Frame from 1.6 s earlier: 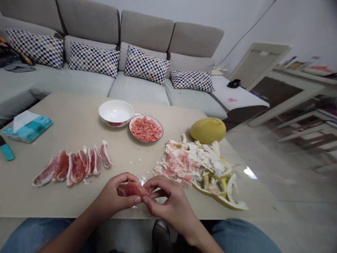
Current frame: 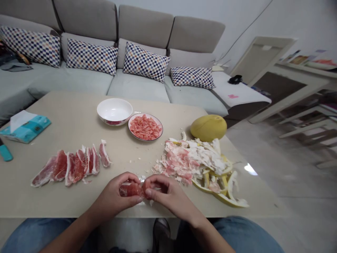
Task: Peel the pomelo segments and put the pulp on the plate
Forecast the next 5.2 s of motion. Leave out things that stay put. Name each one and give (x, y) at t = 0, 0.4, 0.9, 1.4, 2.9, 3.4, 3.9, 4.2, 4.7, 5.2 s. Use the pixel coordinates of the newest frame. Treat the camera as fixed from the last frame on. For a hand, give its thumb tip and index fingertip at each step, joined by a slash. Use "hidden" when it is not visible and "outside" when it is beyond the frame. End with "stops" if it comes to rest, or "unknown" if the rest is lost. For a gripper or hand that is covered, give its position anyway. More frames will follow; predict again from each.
peeled pink pomelo segment: (132, 189) (128, 179) (126, 183) (124, 187) stops
chunk of pink pomelo pulp: hidden (157, 174) (157, 167) (145, 142) (153, 134) (154, 134) (152, 134) (155, 137) (156, 137) (157, 133)
left hand: (142, 198)/(140, 185) (136, 182)/(136, 178) (135, 172)/(135, 161) (151, 143)/(143, 139) (153, 135)/(149, 132) (151, 133)/(149, 131) (151, 131)/(147, 128) (155, 136)/(153, 132) (155, 135)/(152, 133) (157, 133)/(152, 132)
right hand: (145, 192)/(146, 191) (162, 173)/(154, 172) (163, 165)/(152, 161) (148, 135)/(145, 139) (156, 135)/(151, 133) (161, 133)/(155, 133) (156, 135)/(152, 134) (159, 136)/(154, 136) (159, 136)/(156, 139) (162, 129)/(157, 134)

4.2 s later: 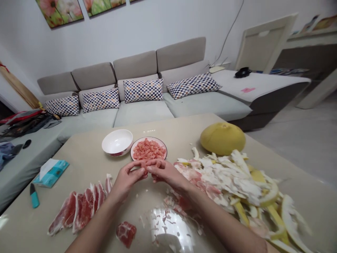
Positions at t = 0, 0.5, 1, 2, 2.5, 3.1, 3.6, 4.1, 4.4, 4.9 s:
chunk of pink pomelo pulp: (146, 169) (147, 167) (150, 162) (153, 154) (150, 176) (156, 181) (155, 183) (157, 184) (154, 188) (149, 181)
left hand: (144, 168)/(145, 163) (145, 166)/(145, 163) (149, 163)/(147, 161) (153, 153)/(152, 150) (149, 171)/(149, 174) (155, 176)/(153, 177) (151, 179)/(152, 176) (156, 184)/(157, 179) (155, 186)/(158, 180) (148, 179)/(149, 175)
right hand: (147, 168)/(147, 166) (148, 167)/(149, 170) (152, 158)/(152, 163) (158, 159)/(154, 152) (153, 182)/(152, 174) (157, 178)/(153, 177) (159, 173)/(155, 180) (159, 172)/(158, 183) (164, 168)/(163, 177) (171, 164)/(168, 170)

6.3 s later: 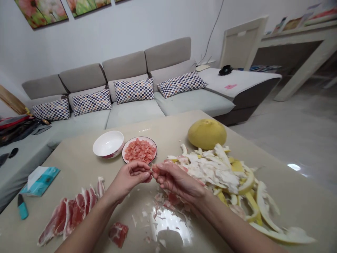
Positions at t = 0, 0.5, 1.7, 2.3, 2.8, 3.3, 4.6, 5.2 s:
chunk of pink pomelo pulp: (150, 172) (148, 175) (157, 188) (154, 197) (158, 196) (160, 194) (153, 209) (152, 213)
left hand: (151, 174)/(150, 169) (149, 176)/(148, 174) (158, 187)/(157, 186) (159, 192)/(155, 195) (133, 150)/(132, 152) (163, 199)/(160, 191) (153, 208)/(153, 203) (152, 215)/(153, 209)
right hand: (156, 164)/(154, 171) (159, 173)/(158, 179) (161, 182)/(158, 183) (161, 198)/(164, 201) (161, 190)/(164, 191) (165, 199)/(164, 201) (160, 202)/(162, 208) (159, 203)/(165, 203)

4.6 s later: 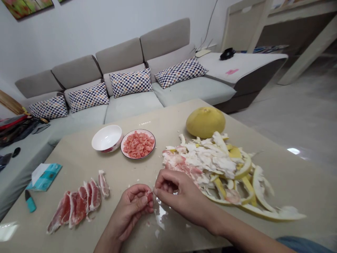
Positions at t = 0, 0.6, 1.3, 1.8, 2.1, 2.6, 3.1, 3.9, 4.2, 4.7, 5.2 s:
peeled pink pomelo segment: (120, 220) (120, 220) (120, 220) (120, 220) (120, 220) (119, 222) (126, 214) (112, 213) (105, 204) (98, 207) (90, 213)
chunk of pink pomelo pulp: (149, 197) (148, 201) (132, 165) hidden hidden hidden hidden hidden hidden hidden hidden
left hand: (149, 196)/(150, 192) (148, 202)/(149, 197) (135, 165)/(135, 162) (133, 130)/(133, 128) (128, 174)/(130, 173) (122, 228)/(126, 219) (136, 219)/(135, 204) (129, 219)/(126, 206) (114, 197)/(123, 195) (106, 194)/(122, 199) (109, 208)/(116, 201)
right hand: (156, 191)/(158, 195) (153, 191)/(159, 191) (192, 153)/(189, 157) (188, 153)/(187, 159) (181, 162)/(178, 167) (164, 192)/(165, 201) (143, 207)/(139, 206) (128, 187)/(132, 194) (132, 149)/(130, 149) (114, 209)/(112, 197) (113, 209)/(111, 203)

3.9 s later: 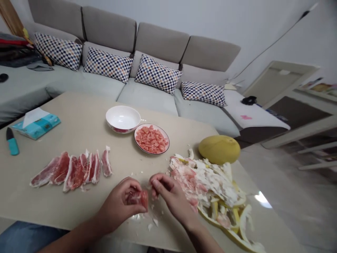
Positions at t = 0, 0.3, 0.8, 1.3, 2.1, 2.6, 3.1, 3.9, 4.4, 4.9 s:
peeled pink pomelo segment: (138, 199) (133, 187) (133, 187) (127, 189) (130, 191) (129, 190) (126, 191) (125, 191) (127, 195) (126, 194)
small piece of pink pomelo pulp: hidden hidden hidden hidden hidden (140, 183) (136, 178) (139, 184) (140, 182) (147, 182)
left hand: (146, 208)/(142, 193) (132, 181)/(139, 182) (126, 175)/(139, 185) (134, 192)/(137, 186) (135, 194)/(138, 190) (132, 192)/(134, 186) (130, 185)/(128, 185) (132, 187)/(130, 188) (135, 192)/(133, 192) (137, 199)/(133, 198)
right hand: (152, 178)/(150, 185) (156, 141)/(153, 140) (137, 195)/(135, 181) (137, 194)/(134, 187) (138, 190)/(137, 192) (143, 179)/(139, 185) (142, 176)/(136, 182) (140, 183)/(139, 186) (144, 180)/(139, 182) (150, 178)/(148, 178)

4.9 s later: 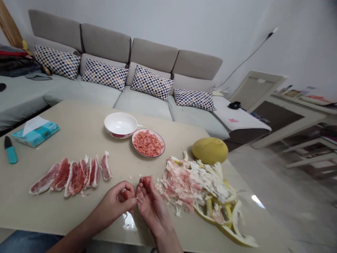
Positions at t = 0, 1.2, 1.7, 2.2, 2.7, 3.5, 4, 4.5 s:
peeled pink pomelo segment: (127, 195) (130, 185) stops
small piece of pink pomelo pulp: (146, 183) (151, 168) (157, 150) (160, 143) (161, 142) (160, 139) hidden hidden
left hand: (137, 199)/(133, 198) (154, 173)/(150, 167) (158, 153)/(156, 149) (158, 142)/(156, 139) (160, 139)/(161, 135) (157, 138)/(156, 136) (152, 146)/(156, 146) (132, 189)/(138, 189)
right hand: (149, 179)/(146, 179) (154, 168)/(149, 166) (160, 148)/(157, 152) (163, 141)/(161, 146) (163, 142)/(159, 145) (162, 143)/(159, 141) (160, 160)/(158, 161) (148, 165)/(149, 161)

